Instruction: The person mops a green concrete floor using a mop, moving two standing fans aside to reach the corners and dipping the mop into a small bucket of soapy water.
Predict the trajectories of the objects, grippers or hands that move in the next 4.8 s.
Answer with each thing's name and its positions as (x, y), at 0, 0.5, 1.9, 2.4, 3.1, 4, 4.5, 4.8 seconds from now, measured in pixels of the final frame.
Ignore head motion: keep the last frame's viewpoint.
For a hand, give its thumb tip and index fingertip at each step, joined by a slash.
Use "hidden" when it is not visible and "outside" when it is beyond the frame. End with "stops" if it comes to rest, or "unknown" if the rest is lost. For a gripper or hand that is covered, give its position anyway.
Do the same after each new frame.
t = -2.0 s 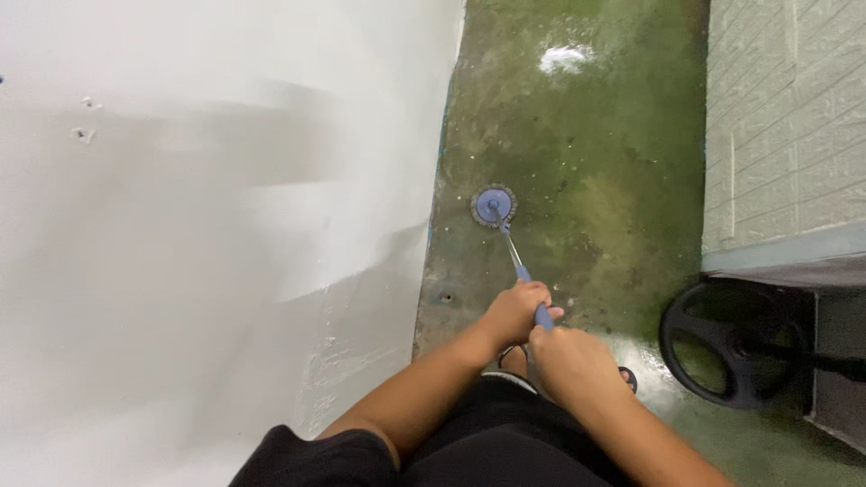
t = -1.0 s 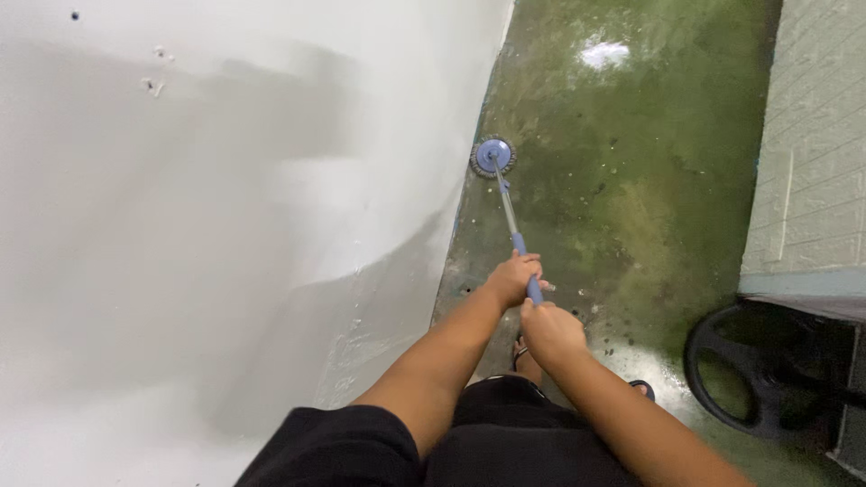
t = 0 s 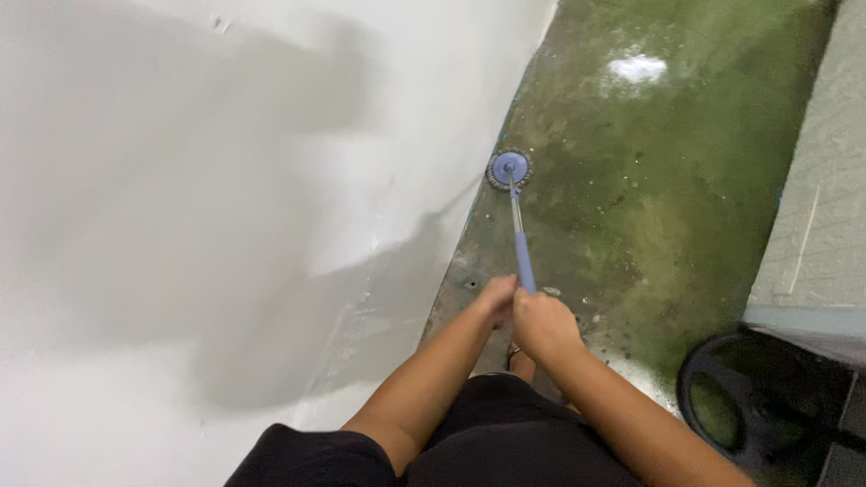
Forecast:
lavender-blue spin mop: (518, 223) (496, 283) (493, 300) (485, 324) (457, 323) (461, 356) (479, 318) (487, 354)
left hand: (519, 265)/(526, 277) (486, 347)/(489, 355) (483, 366)/(479, 355) (477, 399)/(472, 387) (441, 376)/(445, 376) (447, 407)/(454, 422) (470, 361)/(476, 376) (472, 405)/(478, 418)
right hand: (524, 315)/(525, 303) (553, 357)/(548, 334) (578, 394)/(566, 379) (556, 379)/(546, 363) (496, 428)/(492, 409) (502, 475)/(500, 449) (500, 472)/(499, 446) (502, 478)/(479, 433)

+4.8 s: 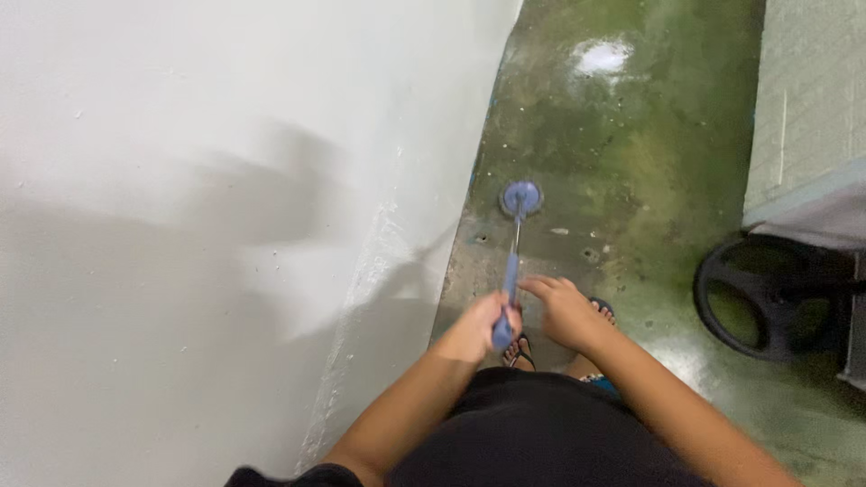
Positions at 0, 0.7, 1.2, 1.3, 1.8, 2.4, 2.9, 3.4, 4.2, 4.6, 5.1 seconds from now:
lavender-blue spin mop: (516, 245) (533, 223) (553, 232) (557, 230) (572, 235) (588, 238) (600, 236) (607, 243) (653, 250) (660, 240) (701, 271)
left hand: (507, 298)/(515, 306) (527, 262)/(544, 271) (537, 274)/(552, 284) (543, 272)/(558, 283) (555, 279)/(569, 291) (579, 283)/(590, 294) (593, 285)/(603, 296) (594, 296)/(601, 308) (561, 279)/(566, 282) (558, 289)/(561, 291) (572, 286)/(578, 288)
right hand: (551, 315)/(523, 281) (509, 316)/(511, 292) (519, 324)/(525, 307) (526, 328)/(531, 308) (546, 334)/(548, 322) (569, 336)/(571, 325) (586, 345)/(586, 326) (579, 340)/(585, 330) (668, 350)/(671, 351) (650, 319)/(651, 325) (695, 344)/(690, 355)

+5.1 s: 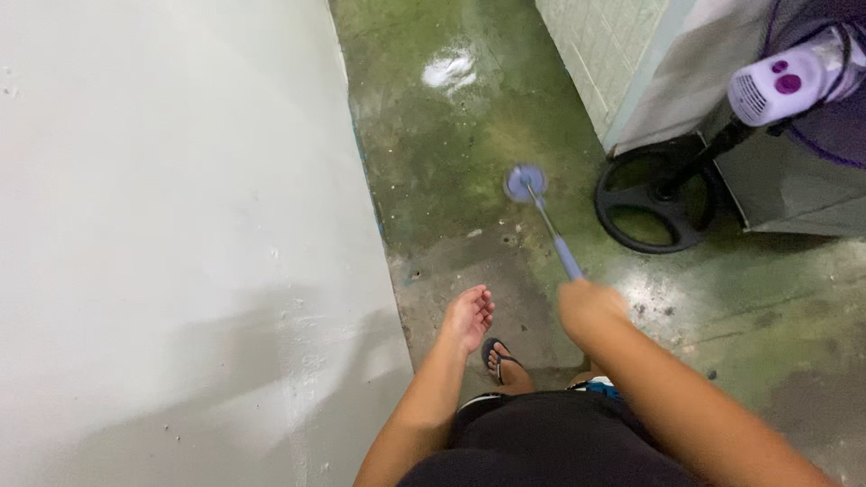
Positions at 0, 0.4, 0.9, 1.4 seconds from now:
lavender-blue spin mop: (552, 229) (585, 244) (604, 213) (610, 197)
left hand: (477, 291)/(484, 289) (488, 293)/(493, 291) (517, 282)/(518, 282) (576, 276)/(578, 274)
right hand: (579, 290)/(585, 299) (602, 314)/(611, 326) (629, 297)/(636, 293) (659, 295)/(648, 267)

